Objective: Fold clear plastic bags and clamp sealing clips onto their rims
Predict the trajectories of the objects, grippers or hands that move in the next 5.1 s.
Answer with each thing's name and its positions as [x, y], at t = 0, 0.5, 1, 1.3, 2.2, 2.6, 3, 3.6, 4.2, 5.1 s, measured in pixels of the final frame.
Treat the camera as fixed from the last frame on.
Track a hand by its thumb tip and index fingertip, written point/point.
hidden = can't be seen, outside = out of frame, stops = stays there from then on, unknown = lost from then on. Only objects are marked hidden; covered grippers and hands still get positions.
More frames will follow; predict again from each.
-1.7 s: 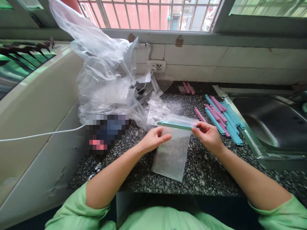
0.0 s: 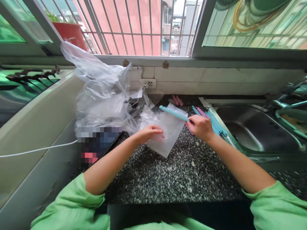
blue sealing clip: [174, 114] [186, 100] stops
clear plastic bag: [167, 131] [173, 100] stops
large crinkled clear plastic bag: [148, 118] [148, 118] [148, 118] [154, 127] [176, 140] [180, 144] [174, 154] [180, 147] [166, 150] [167, 155]
left hand: [164, 131]/[162, 132] [169, 103]/[162, 99] [168, 104]/[167, 100] [153, 104]/[154, 104] [175, 143]/[173, 131] [158, 147]/[160, 145] [138, 175]/[144, 171] [162, 132]/[160, 132] [149, 133]/[152, 130] [153, 135]/[154, 130]
right hand: [187, 123]/[187, 123] [186, 106]/[190, 107] unknown

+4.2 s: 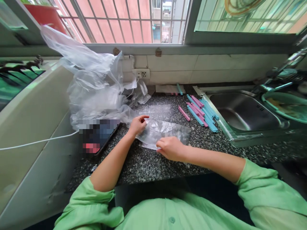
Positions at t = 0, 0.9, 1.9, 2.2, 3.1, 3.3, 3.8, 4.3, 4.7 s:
large crinkled clear plastic bag: [164, 134] [165, 139] [178, 123] [179, 113] [159, 125] [159, 128] [161, 126] [163, 126] [160, 135]
left hand: [147, 121]/[150, 118] [151, 123]/[151, 118] [150, 114]/[150, 115] [169, 121]/[171, 124] [147, 122]/[139, 114] [149, 124]/[147, 119] [148, 124]/[147, 121] [150, 128]/[150, 122] [158, 130]/[156, 135]
right hand: [158, 149]/[159, 148] [168, 123]/[167, 124] [181, 112]/[181, 112] [188, 103]/[189, 103] [176, 117]/[178, 118] [175, 119]/[178, 116] [178, 121]/[177, 115] [181, 121]/[180, 122] [174, 130]/[174, 124]

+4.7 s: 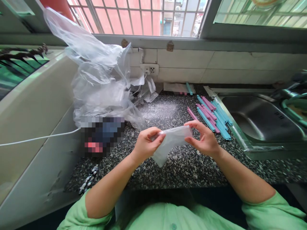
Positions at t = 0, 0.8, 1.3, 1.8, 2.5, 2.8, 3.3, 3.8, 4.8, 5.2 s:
large crinkled clear plastic bag: [169, 142] [168, 156] [165, 154] [170, 148] [171, 135] [171, 136] [171, 140] [170, 147] [166, 142] [166, 148]
left hand: [166, 135]/[164, 140] [164, 133]/[160, 136] [161, 130]/[156, 135] [169, 140]/[164, 143] [166, 134]/[163, 134] [164, 134]/[160, 136] [158, 134]/[160, 133] [159, 137]/[163, 139] [163, 133]/[157, 136] [165, 138]/[161, 140]
right hand: [185, 136]/[185, 129] [180, 138]/[180, 142] [179, 137]/[180, 141] [183, 132]/[184, 135] [178, 136]/[181, 138] [179, 135]/[182, 138] [180, 136]/[181, 134] [177, 143]/[179, 145] [174, 146]/[181, 150] [174, 146]/[174, 146]

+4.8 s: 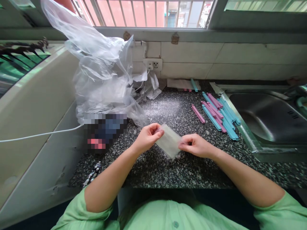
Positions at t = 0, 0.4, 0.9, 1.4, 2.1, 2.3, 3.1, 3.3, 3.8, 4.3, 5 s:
large crinkled clear plastic bag: [169, 141] [169, 148] [172, 150] [175, 144] [175, 157] [174, 152] [166, 138] [165, 139] [167, 142] [165, 141] [164, 140]
pink sealing clip: [198, 114] [198, 114] [198, 114] [198, 114] [198, 114] [198, 114] [193, 114] [184, 117] [170, 132] [172, 133] [169, 131]
left hand: [166, 132]/[160, 135] [169, 137]/[164, 139] [171, 136]/[168, 141] [174, 141]/[169, 145] [179, 151]/[174, 147] [177, 147]/[169, 148] [169, 132]/[166, 133] [168, 131]/[165, 133] [170, 137]/[170, 134] [169, 133]/[167, 133] [160, 125]/[166, 132]
right hand: [178, 146]/[184, 150] [178, 145]/[178, 145] [181, 136]/[182, 138] [184, 132]/[185, 134] [179, 139]/[180, 142] [180, 135]/[180, 137] [198, 118]/[198, 119] [192, 122]/[192, 123] [184, 135]/[182, 134] [178, 143]/[181, 133] [179, 138]/[178, 134]

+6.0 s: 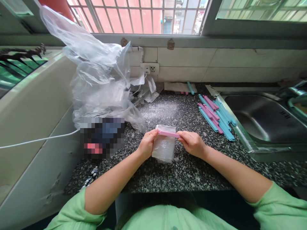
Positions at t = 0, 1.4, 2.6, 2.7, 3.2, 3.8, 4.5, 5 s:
large crinkled clear plastic bag: [164, 144] [163, 140] [160, 139] [161, 138] [164, 139] [166, 142] [163, 142] [165, 144]
pink sealing clip: [168, 134] [176, 131] [184, 131] [184, 131] [197, 122] [183, 133] [180, 131] [174, 133]
left hand: [161, 129]/[165, 132] [160, 127]/[162, 130] [157, 126]/[159, 130] [159, 127]/[161, 130] [164, 134]/[162, 135] [166, 132]/[166, 135] [163, 130]/[163, 133] [165, 133]/[166, 136]
right hand: [179, 138]/[175, 136] [185, 134]/[182, 130] [183, 134]/[183, 133] [183, 133]/[182, 133] [191, 123]/[193, 121] [180, 134]/[181, 131] [181, 135]/[181, 132] [182, 137]/[179, 134]

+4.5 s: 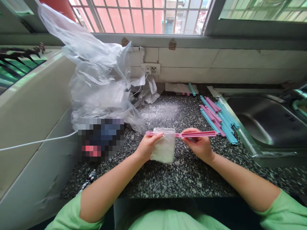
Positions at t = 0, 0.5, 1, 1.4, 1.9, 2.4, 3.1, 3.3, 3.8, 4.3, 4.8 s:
pink sealing clip: [181, 135] [175, 137] [169, 135] [168, 133] [167, 135] [165, 137] [170, 136] [172, 139] stops
left hand: [164, 133]/[164, 136] [166, 136]/[167, 139] [167, 136]/[167, 138] [166, 136]/[169, 137] [169, 141]/[168, 138] [169, 143]/[168, 138] [165, 134]/[163, 137] [168, 140]/[167, 140] [166, 138]/[164, 138] stops
right hand: [182, 138]/[182, 135] [183, 141]/[181, 138] [180, 143]/[178, 139] [180, 142]/[178, 139] [180, 142]/[177, 139] [180, 141]/[175, 139] [180, 141]/[179, 133] [178, 143]/[178, 139] [181, 140]/[180, 140] stops

